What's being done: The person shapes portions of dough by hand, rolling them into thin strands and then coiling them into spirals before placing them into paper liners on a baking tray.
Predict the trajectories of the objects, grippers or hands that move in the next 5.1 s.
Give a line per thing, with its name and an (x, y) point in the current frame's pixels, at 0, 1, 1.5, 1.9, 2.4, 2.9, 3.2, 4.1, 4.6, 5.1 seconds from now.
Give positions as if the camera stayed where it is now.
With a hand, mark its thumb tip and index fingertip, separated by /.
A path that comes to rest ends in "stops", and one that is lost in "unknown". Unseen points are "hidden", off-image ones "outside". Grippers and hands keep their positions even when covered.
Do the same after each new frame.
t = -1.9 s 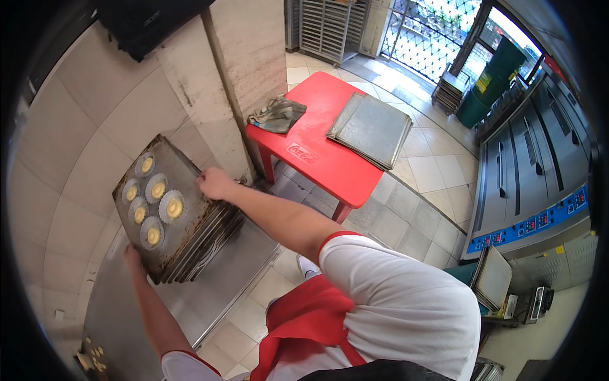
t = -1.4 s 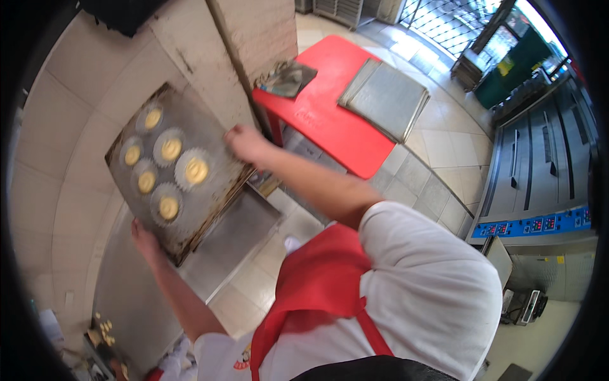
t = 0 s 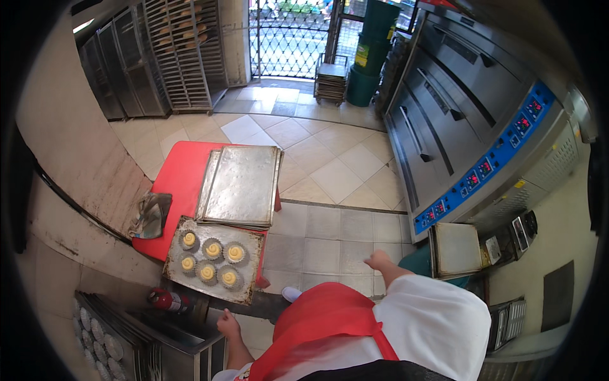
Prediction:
left hand: (229, 309)/(227, 314) (283, 361)/(283, 363) (332, 380)/(330, 380) (327, 370)/(323, 370) outside outside outside outside outside unknown
right hand: (364, 265)/(370, 261) (372, 277)/(371, 273) (401, 294)/(402, 293) (388, 278)/(387, 276) (397, 298)/(398, 295) (354, 326)/(351, 322) (335, 357)/(335, 353) unknown

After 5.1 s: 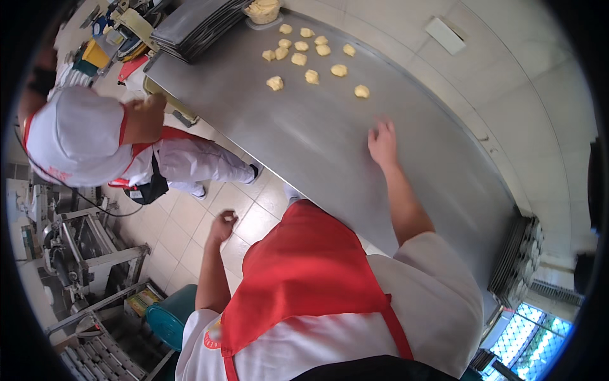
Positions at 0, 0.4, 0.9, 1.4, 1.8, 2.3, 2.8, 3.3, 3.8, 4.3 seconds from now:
small piece of yellow dough: (362, 91) (365, 82) (229, 88) outside outside (252, 69) (303, 90) (303, 90) (303, 90) hidden
left hand: (236, 219)/(232, 214) (213, 223)/(211, 219) (222, 71)/(225, 88) (203, 58)/(210, 67) (191, 78)/(195, 82) (194, 82)/(201, 81) (215, 106)/(220, 105) (260, 216)/(267, 215) (368, 279)/(371, 277) (422, 239)/(423, 242)
right hand: (373, 131)/(376, 118) (358, 86)/(358, 76) (232, 80)/(231, 79) outside outside (246, 74)/(254, 68) (285, 140)/(291, 133) (292, 304)/(297, 303) (343, 299)/(346, 297) (393, 291)/(393, 287)

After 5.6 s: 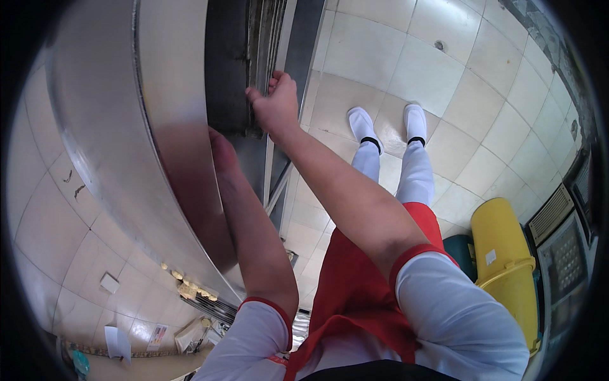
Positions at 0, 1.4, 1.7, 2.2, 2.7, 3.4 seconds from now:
stack of empty metal baking trays: (243, 67) (292, 88) (327, 96) (338, 102) (365, 154) (360, 317)
left hand: (183, 135)/(177, 120) (191, 122)/(194, 108) (265, 169)/(274, 165) (301, 165)/(314, 158) (331, 216)/(343, 204) (338, 349)/(332, 326)
right hand: (248, 90)/(276, 73) (352, 116)/(359, 103) (390, 143)/(393, 132) (436, 68)/(430, 62) (393, 121)/(413, 103) (422, 369)/(426, 338)

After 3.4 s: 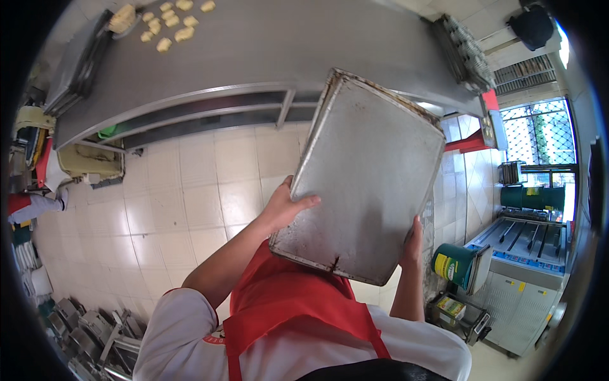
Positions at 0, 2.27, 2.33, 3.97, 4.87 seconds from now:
stack of empty metal baking trays: (362, 176) (76, 61) (75, 61) (323, 126) hidden
left hand: (317, 195)/(304, 181) (58, 74)/(60, 75) (56, 74)/(59, 76) (266, 79)/(263, 90) (329, 26)/(327, 39)
right hand: (418, 216)/(402, 210) (98, 38)/(103, 39) (97, 38)/(102, 40) (293, 152)/(302, 154) (341, 74)/(346, 72)

